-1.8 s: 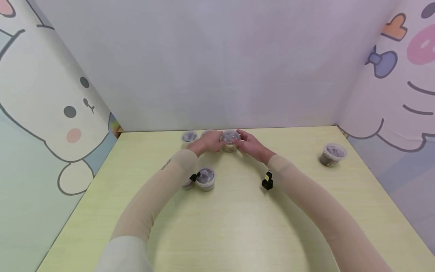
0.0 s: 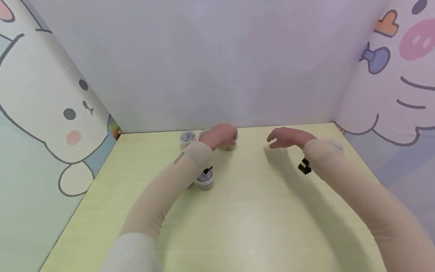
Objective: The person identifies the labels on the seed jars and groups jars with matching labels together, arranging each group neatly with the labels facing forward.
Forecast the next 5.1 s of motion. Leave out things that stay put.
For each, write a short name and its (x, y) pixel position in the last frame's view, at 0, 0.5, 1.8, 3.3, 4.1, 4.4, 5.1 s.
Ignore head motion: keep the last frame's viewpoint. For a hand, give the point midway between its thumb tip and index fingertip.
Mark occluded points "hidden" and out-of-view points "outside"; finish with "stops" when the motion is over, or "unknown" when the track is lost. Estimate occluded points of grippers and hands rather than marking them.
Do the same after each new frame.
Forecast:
seed jar with purple label: (336, 147) (336, 147) (332, 151) (322, 148) (280, 140) (262, 137) (239, 147)
left hand: (233, 143) (277, 143) (329, 154) (322, 147) (272, 135) (256, 134) (237, 135)
right hand: (270, 144) (322, 136) (342, 145) (327, 141) (282, 130) (265, 127) (242, 139)

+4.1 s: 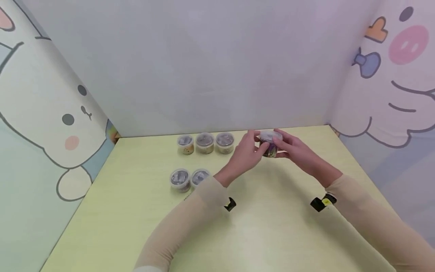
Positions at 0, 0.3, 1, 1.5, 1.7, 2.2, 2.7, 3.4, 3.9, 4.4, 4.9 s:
seed jar with purple label: (270, 144) (253, 142) (233, 151) (233, 152) (234, 152) (236, 153) (232, 154) (230, 151) (230, 152) (227, 155) (227, 156)
left hand: (266, 139) (250, 138) (231, 139) (231, 142) (232, 140) (234, 143) (227, 142) (223, 140) (223, 141) (219, 146) (220, 148)
right hand: (276, 134) (258, 130) (236, 142) (236, 144) (237, 143) (241, 144) (238, 145) (237, 143) (236, 145) (233, 149) (233, 151)

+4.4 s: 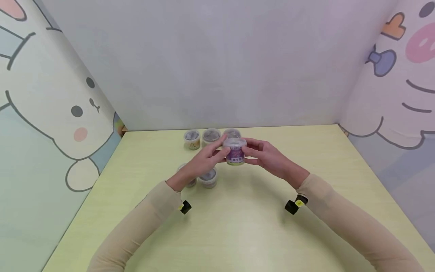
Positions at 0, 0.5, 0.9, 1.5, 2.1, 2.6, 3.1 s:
seed jar with purple label: (235, 151) (235, 153) (234, 153) (234, 154) (230, 159) (229, 168) (230, 175)
left hand: (228, 142) (228, 144) (227, 145) (227, 147) (225, 156) (225, 167) (227, 173)
right hand: (242, 146) (241, 148) (240, 148) (240, 149) (233, 156) (231, 167) (232, 173)

